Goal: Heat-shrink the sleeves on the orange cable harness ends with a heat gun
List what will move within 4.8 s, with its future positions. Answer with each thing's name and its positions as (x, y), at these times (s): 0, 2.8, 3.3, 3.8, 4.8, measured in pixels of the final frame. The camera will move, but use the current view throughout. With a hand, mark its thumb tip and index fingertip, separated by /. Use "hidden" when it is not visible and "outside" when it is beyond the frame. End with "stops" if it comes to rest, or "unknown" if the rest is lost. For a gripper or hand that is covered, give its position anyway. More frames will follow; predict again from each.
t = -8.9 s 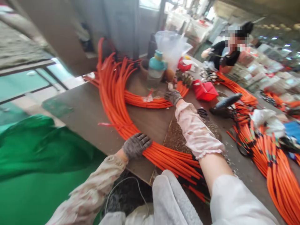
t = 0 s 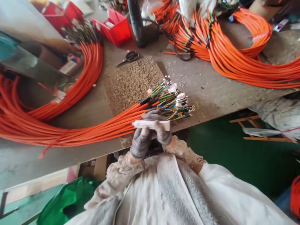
white glue tube: (152, 125) hidden hidden (179, 119) (174, 114)
single orange harness cable: hidden hidden (89, 172) (124, 146) (124, 128)

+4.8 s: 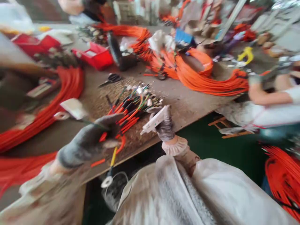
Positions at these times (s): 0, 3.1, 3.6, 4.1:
white glue tube: (156, 120) (164, 137) (161, 123) hidden
single orange harness cable: (110, 142) (119, 148) (95, 160) (95, 160)
left hand: (109, 125)/(111, 114) (155, 133)/(154, 130) (142, 111)/(144, 111) (136, 129)/(137, 125)
right hand: (168, 107)/(146, 113) (163, 129)/(158, 131) (163, 118)/(157, 121) unknown

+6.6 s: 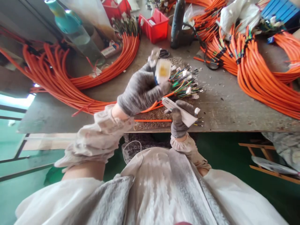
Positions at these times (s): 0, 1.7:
single orange harness cable: (143, 94) (152, 117)
left hand: (170, 86)/(165, 87) (142, 115)/(143, 111)

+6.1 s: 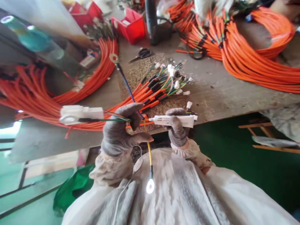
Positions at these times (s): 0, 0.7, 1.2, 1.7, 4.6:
white glue tube: (174, 121) (163, 125) (183, 115) (180, 128) hidden
single orange harness cable: (129, 127) (135, 106) (150, 120) (154, 117) hidden
left hand: (151, 138)/(135, 107) (150, 99)/(152, 96) (177, 140)/(183, 133) (157, 124)/(155, 112) unknown
right hand: (168, 114)/(165, 114) (155, 124)/(156, 120) (175, 111)/(173, 113) (176, 128)/(175, 115) unknown

